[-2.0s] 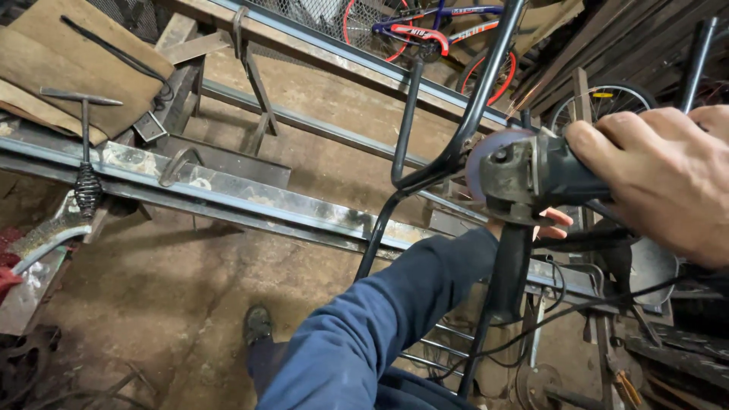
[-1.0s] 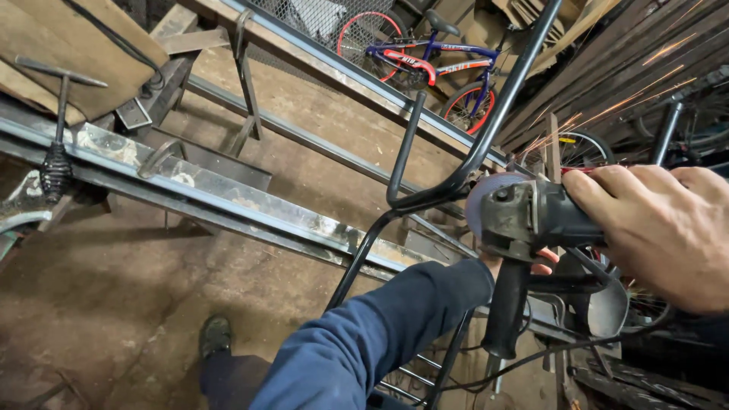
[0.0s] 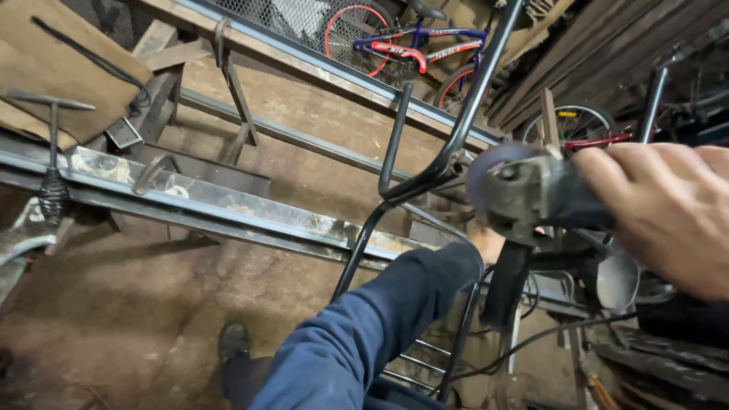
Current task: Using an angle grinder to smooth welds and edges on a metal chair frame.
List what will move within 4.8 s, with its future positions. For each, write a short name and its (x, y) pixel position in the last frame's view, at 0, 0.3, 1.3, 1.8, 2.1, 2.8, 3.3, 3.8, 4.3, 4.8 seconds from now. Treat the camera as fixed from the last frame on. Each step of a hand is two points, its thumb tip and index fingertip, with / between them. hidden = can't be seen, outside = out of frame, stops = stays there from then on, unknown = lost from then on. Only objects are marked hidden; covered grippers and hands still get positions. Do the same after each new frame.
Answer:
green and grey angle grinder: (558, 191) (625, 232) (404, 260) (433, 238) (437, 231) (438, 228) (438, 225) (443, 222) (468, 218) (473, 209)
left hand: (502, 208)/(520, 210) (500, 272)/(512, 276) (406, 287)/(396, 258) (423, 266)/(406, 242) (427, 258)/(407, 231) (446, 257)/(432, 215) (446, 253)/(429, 217) (444, 250)/(428, 210) (468, 247)/(453, 206) (464, 235)/(444, 218)
right hand: (604, 212)/(584, 158) (625, 264)/(664, 216) (405, 322)/(436, 265) (440, 314)/(455, 253) (445, 303)/(463, 241) (429, 294)/(438, 243) (435, 291)/(439, 240) (446, 291)/(450, 237) (465, 290)/(473, 235) (475, 288)/(493, 228)

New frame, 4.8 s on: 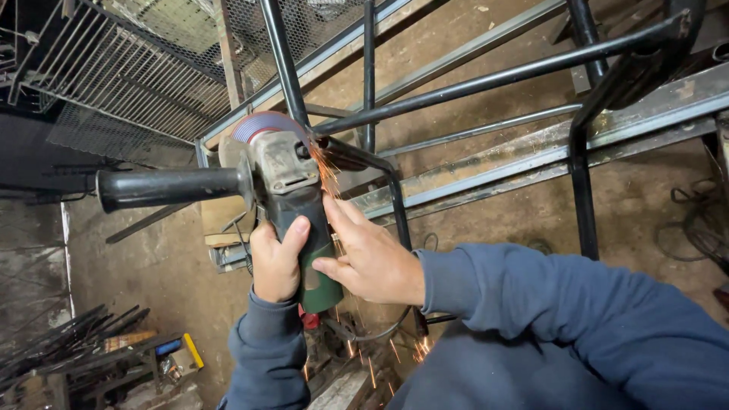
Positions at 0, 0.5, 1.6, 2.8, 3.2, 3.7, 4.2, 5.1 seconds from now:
green and grey angle grinder: (293, 199) (305, 214) (312, 218) (298, 208) (298, 202) (301, 208) (310, 217) (316, 223)
left hand: (304, 222)/(307, 205) (318, 238)/(313, 213) (324, 241)/(311, 209) (308, 227)/(306, 204) (308, 228)/(310, 208) (310, 231)/(308, 209) (319, 239)/(314, 214) (326, 243)/(319, 217)
right hand: (320, 266)/(328, 196) (332, 277)/(340, 210) (334, 280)/(340, 213) (326, 271)/(334, 203) (324, 267)/(333, 199) (326, 272)/(333, 203) (336, 277)/(342, 210) (337, 281)/(338, 207)

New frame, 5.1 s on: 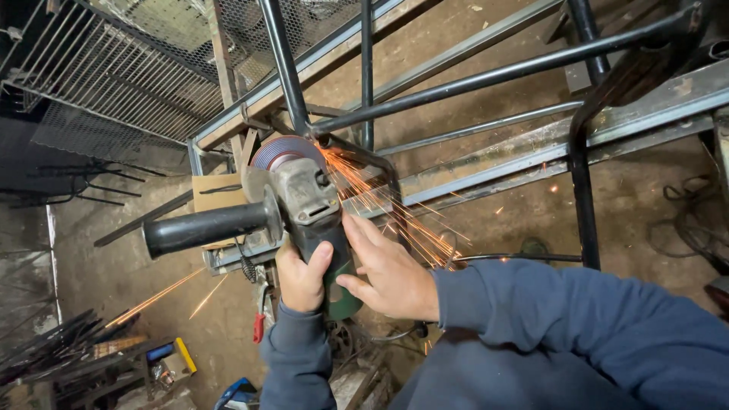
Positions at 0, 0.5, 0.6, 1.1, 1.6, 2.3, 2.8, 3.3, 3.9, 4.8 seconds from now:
green and grey angle grinder: (316, 224) (317, 224) (312, 220) (308, 213) (305, 235) (283, 343) outside outside outside (208, 333)
left hand: (326, 244)/(318, 218) (329, 245)/(317, 215) (328, 244)/(312, 210) (323, 238)/(309, 207) (318, 258)/(317, 232) (275, 344)/(317, 303) outside/(278, 367) outside outside (235, 353)/(243, 321)
right hand: (338, 283)/(339, 208) (342, 283)/(343, 211) (341, 280)/(345, 213) (418, 102)/(435, 99) (399, 126)/(410, 98) outside/(321, 332) outside/(326, 403) outside/(483, 393) (493, 399)/(493, 374) (419, 298)/(446, 284)

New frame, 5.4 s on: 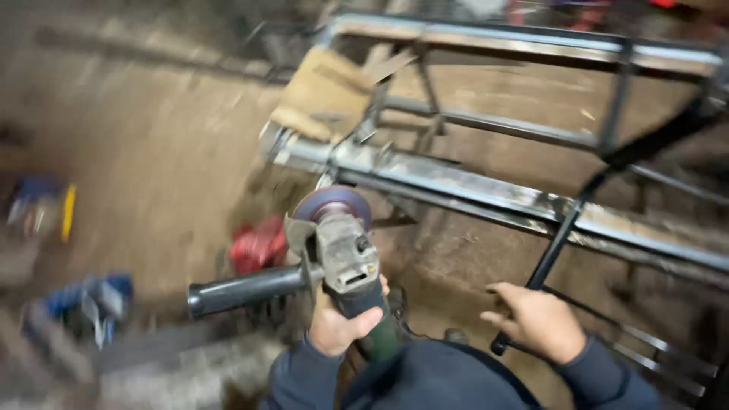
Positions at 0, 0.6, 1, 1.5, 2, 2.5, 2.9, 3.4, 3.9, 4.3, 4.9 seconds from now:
green and grey angle grinder: (353, 279) outside outside outside outside outside hidden hidden hidden hidden hidden
black tubular metal chair frame: (666, 177) (666, 177) (666, 177) (666, 177) (666, 177) (666, 177) (666, 177) (666, 177) (666, 177) (658, 164) (655, 176)
left hand: (377, 314)/(371, 273) outside outside outside outside outside outside (398, 319)/(394, 303) (569, 133)/(566, 122) (613, 139)/(627, 96) (632, 121)/(628, 118)
right hand: (484, 318)/(486, 284) outside outside outside outside outside outside outside/(548, 395) (643, 391)/(707, 406) outside (628, 402)/outside

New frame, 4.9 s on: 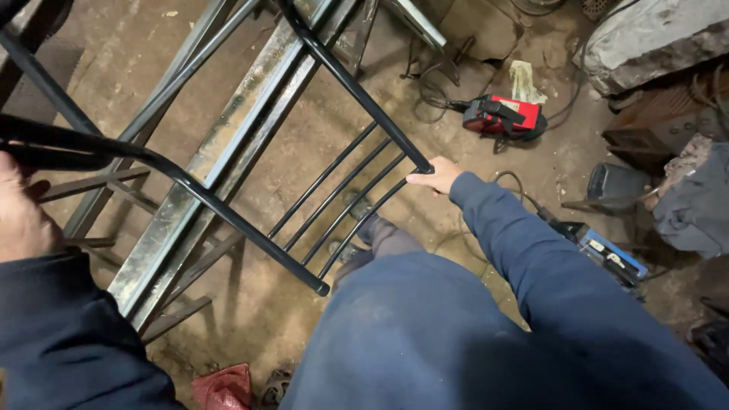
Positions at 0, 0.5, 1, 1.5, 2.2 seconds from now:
black tubular metal chair frame: (194, 63) (147, 35) (146, 41) (152, 81) (1, 303)
left hand: (31, 144)/(34, 137) outside (135, 163)/(101, 160) (138, 200)/(118, 197) (101, 345)/(36, 363)
right hand: (408, 179)/(416, 183) (336, 61)/(347, 33) outside outside unknown

